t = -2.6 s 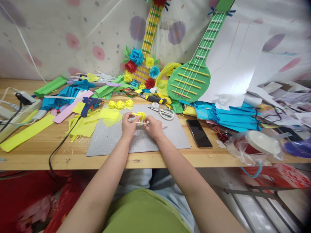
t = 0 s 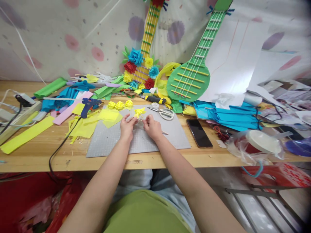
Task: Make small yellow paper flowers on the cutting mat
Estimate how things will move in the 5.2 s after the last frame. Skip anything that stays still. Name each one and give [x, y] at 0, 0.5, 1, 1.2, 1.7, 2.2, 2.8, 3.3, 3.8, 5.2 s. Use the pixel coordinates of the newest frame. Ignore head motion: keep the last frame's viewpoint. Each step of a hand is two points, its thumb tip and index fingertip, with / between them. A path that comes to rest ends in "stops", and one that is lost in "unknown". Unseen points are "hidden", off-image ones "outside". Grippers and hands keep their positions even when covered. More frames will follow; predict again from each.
left hand: [137, 117]/[130, 114] [135, 116]/[127, 117] [139, 118]/[131, 113] [138, 119]/[127, 112] [137, 119]/[126, 114] [137, 118]/[127, 116] [136, 118]/[128, 117] [134, 117]/[125, 118] [135, 118]/[129, 117] [135, 118]/[131, 117]

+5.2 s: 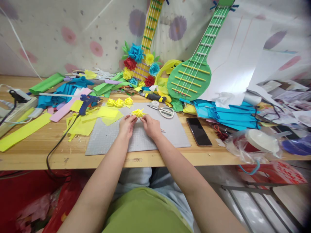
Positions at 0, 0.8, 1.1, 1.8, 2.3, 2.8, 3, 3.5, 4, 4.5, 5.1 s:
small yellow paper flower: [138, 113] [138, 117] [138, 115] [138, 115] [137, 116] [138, 115] [138, 115] [137, 115] [138, 115] [130, 112] [141, 114]
left hand: [135, 116]/[130, 115] [137, 115]/[128, 116] [137, 116]/[130, 115] [135, 116]/[126, 117] [134, 116]/[126, 115] [136, 116]/[128, 115] [137, 117]/[127, 115] [136, 117]/[126, 116] [135, 116]/[127, 115] [128, 114]/[123, 115] [137, 115]/[132, 113]

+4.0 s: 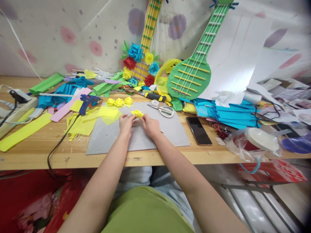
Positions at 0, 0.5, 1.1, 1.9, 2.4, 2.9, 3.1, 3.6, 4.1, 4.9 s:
small yellow paper flower: [138, 114] [130, 112] [141, 113] [147, 111] [148, 112] [147, 112] [145, 113] [143, 113] [142, 112] [140, 110]
left hand: [135, 115]/[127, 115] [128, 114]/[123, 115] [137, 114]/[132, 112] [141, 114]/[137, 113] [144, 120]/[138, 111] [145, 120]/[139, 111] [144, 118]/[139, 114] [142, 116]/[137, 112] [139, 115]/[134, 113] [136, 117]/[131, 111]
right hand: [141, 119]/[143, 119] [145, 120]/[145, 118] [146, 119]/[146, 118] [148, 118]/[148, 118] [148, 119]/[148, 118] [146, 119]/[147, 119] [145, 119]/[146, 119] [145, 121]/[144, 120] [146, 119]/[146, 117] [142, 117]/[146, 121]

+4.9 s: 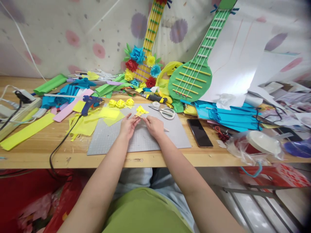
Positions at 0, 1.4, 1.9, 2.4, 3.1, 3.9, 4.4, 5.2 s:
small yellow paper flower: [141, 111] [131, 109] [131, 109] [131, 109] [133, 113] stops
thin wooden stick: [153, 123] [145, 121] [145, 120] [145, 121] [145, 122] stops
left hand: [137, 119]/[132, 113] [128, 114]/[119, 115] [127, 114]/[118, 116] [128, 113]/[118, 116] [130, 113]/[120, 117] [130, 115]/[122, 116] [131, 114]/[123, 115] [130, 114]/[125, 114]
right hand: [144, 119]/[147, 122] [142, 123]/[140, 125] unknown

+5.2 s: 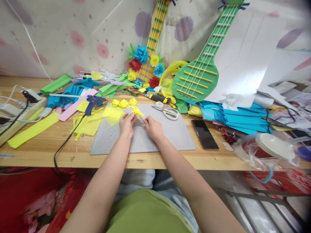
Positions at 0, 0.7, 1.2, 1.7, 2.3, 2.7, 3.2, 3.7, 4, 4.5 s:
left hand: [133, 114]/[128, 114] [132, 114]/[125, 116] [130, 113]/[122, 116] [135, 115]/[126, 115] [133, 115]/[129, 114] [135, 115]/[128, 114] [137, 116]/[128, 115] [137, 116]/[127, 116] [137, 116]/[129, 114] [131, 115]/[124, 114]

